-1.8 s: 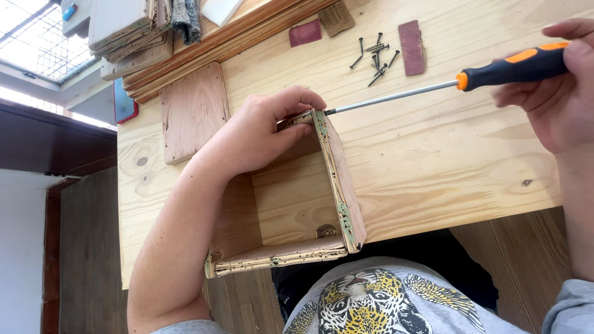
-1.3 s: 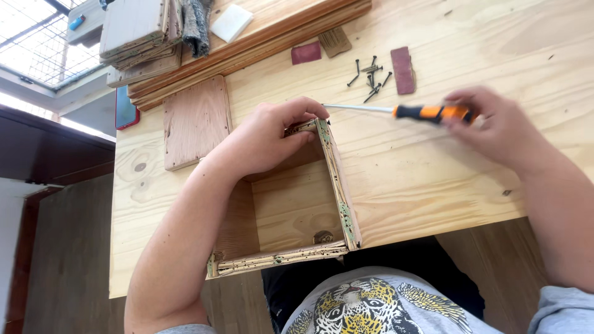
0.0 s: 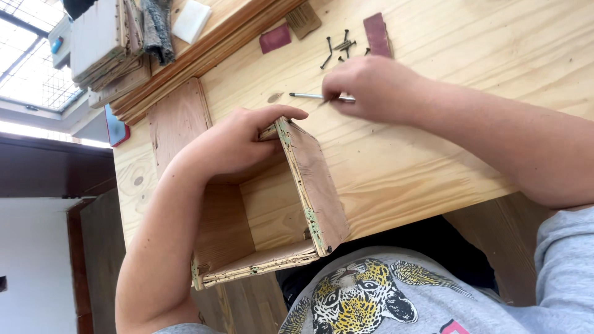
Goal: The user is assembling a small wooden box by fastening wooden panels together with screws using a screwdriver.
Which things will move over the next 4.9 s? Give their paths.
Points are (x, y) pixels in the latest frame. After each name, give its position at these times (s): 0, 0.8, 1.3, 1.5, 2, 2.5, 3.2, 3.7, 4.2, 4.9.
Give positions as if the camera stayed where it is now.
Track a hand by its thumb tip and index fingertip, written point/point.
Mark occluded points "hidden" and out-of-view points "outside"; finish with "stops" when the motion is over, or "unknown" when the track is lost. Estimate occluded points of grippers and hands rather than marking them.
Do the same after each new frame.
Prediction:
black and orange screwdriver: (368, 100) (368, 100) (365, 101) (367, 98) (458, 65) (434, 65) (434, 65) (432, 65) (429, 66) (442, 73)
left hand: (265, 145)/(306, 119) (282, 146)/(299, 121) (270, 140)/(298, 129) (272, 141)/(299, 130) (270, 141)/(300, 129) stops
right hand: (335, 101)/(335, 101) (316, 128)/(320, 131) (371, 119)/(388, 86) (412, 107)/(412, 94) (535, 6)/(510, 20) (507, 24)/(482, 35) (509, 22)/(480, 36) unknown

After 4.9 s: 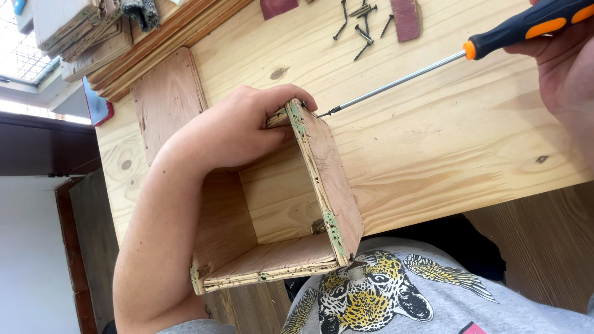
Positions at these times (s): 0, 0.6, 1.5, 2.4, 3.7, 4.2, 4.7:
black and orange screwdriver: (470, 50) (477, 80) (476, 112) (470, 67) (450, 50) (450, 52) (451, 55)
right hand: outside/(545, 2) (591, 47)/(575, 32) outside/(576, 78) outside/(569, 17) outside (557, 5)/outside outside/(538, 12)

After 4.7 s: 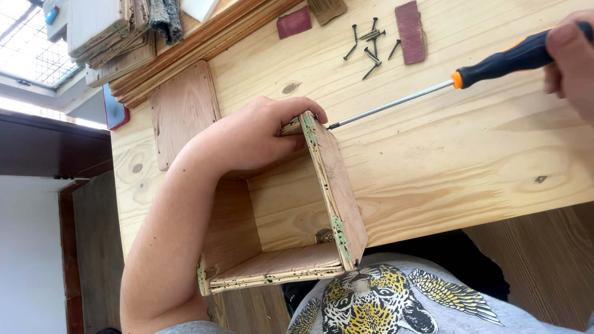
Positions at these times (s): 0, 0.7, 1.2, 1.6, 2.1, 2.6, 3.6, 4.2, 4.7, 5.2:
black and orange screwdriver: (458, 80) (456, 79) (454, 80) (452, 79) (455, 85) (413, 88) (413, 94) stops
dark metal screw: (371, 71) (371, 71) (371, 71) (371, 71) (371, 71) (371, 71) (351, 110) (338, 134) (336, 138) (338, 134)
left hand: (289, 137)/(324, 125) (291, 134)/(326, 123) (291, 135)/(324, 123) (292, 135)/(325, 122) (293, 134)/(325, 122) (295, 135)/(323, 124) (304, 140)/(325, 114) (302, 142)/(323, 117) (307, 141)/(326, 116) (293, 135)/(322, 124)
right hand: (558, 23)/(541, 45) (558, 38)/(539, 29) (560, 19)/(539, 43) (553, 40)/(533, 31) (544, 35)/(531, 43) (475, 107)/(466, 81) (361, 110)/(366, 102) (347, 132)/(353, 130) (343, 133)/(345, 129) (442, 112)/(452, 93)

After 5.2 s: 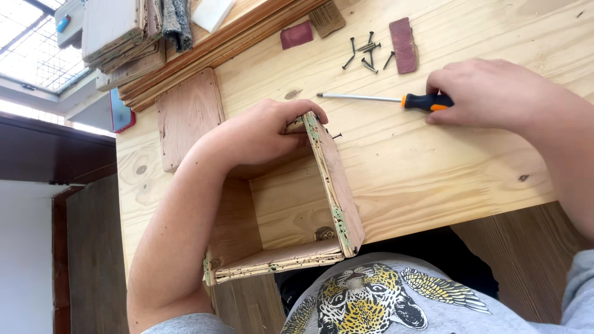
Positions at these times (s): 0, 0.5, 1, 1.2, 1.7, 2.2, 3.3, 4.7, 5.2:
black and orange screwdriver: (405, 101) (463, 41) (449, 86) (446, 89) (447, 91) (444, 89) (437, 84) (436, 89) (435, 88)
right hand: (434, 118)/(443, 100) (558, 12)/(523, 33) (518, 34)/(512, 57) (514, 34)/(510, 56) (523, 39)/(502, 59) (520, 35)/(500, 55) (509, 39)/(499, 60) (511, 38)/(501, 66) (516, 34)/(508, 60)

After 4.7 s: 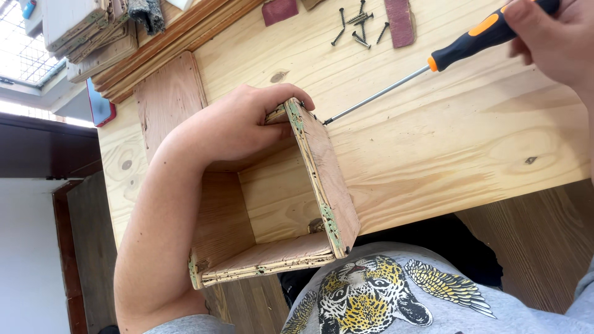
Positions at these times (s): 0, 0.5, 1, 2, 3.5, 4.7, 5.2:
black and orange screwdriver: (432, 64) (431, 63) (428, 59) (434, 70) (394, 69) stops
open plywood box: (268, 193) (268, 192) (269, 193) (270, 193) (270, 168) (261, 185) (267, 181)
dark metal screw: hidden hidden hidden hidden hidden (373, 236) (378, 225)
left hand: (277, 124)/(311, 114) (278, 123)/(312, 113) (279, 123)/(312, 113) (279, 125)/(313, 112) (276, 269)/(296, 269) (340, 244)/(320, 237) (344, 241)/(323, 233)
right hand: (516, 1)/(504, 35) outside/(512, 28) outside/(498, 16) (513, 2)/(507, 28) (370, 39)/(372, 37) (379, 214)/(378, 216) (380, 213)/(382, 213)

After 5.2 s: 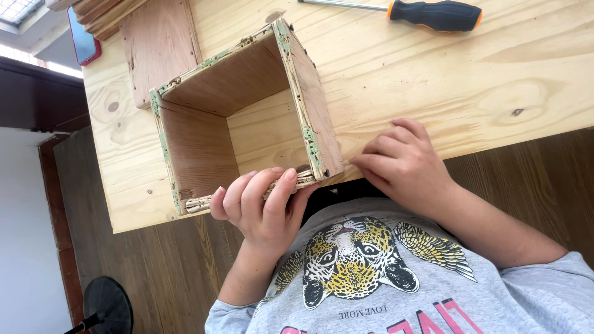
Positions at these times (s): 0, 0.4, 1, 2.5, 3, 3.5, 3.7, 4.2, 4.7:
black and orange screwdriver: (391, 10) (391, 10) (391, 10) hidden (462, 137) (468, 134) (474, 136) (487, 135) (453, 137)
open plywood box: (243, 121) (240, 119) (238, 119) (232, 120) (226, 125) stops
dark metal screw: (346, 164) (336, 166) (333, 171) (324, 167) (317, 164) stops
left hand: (315, 184)/(293, 172) (311, 184)/(293, 172) (307, 182)/(298, 173) (307, 166)/(313, 163) (305, 164)/(308, 163) stops

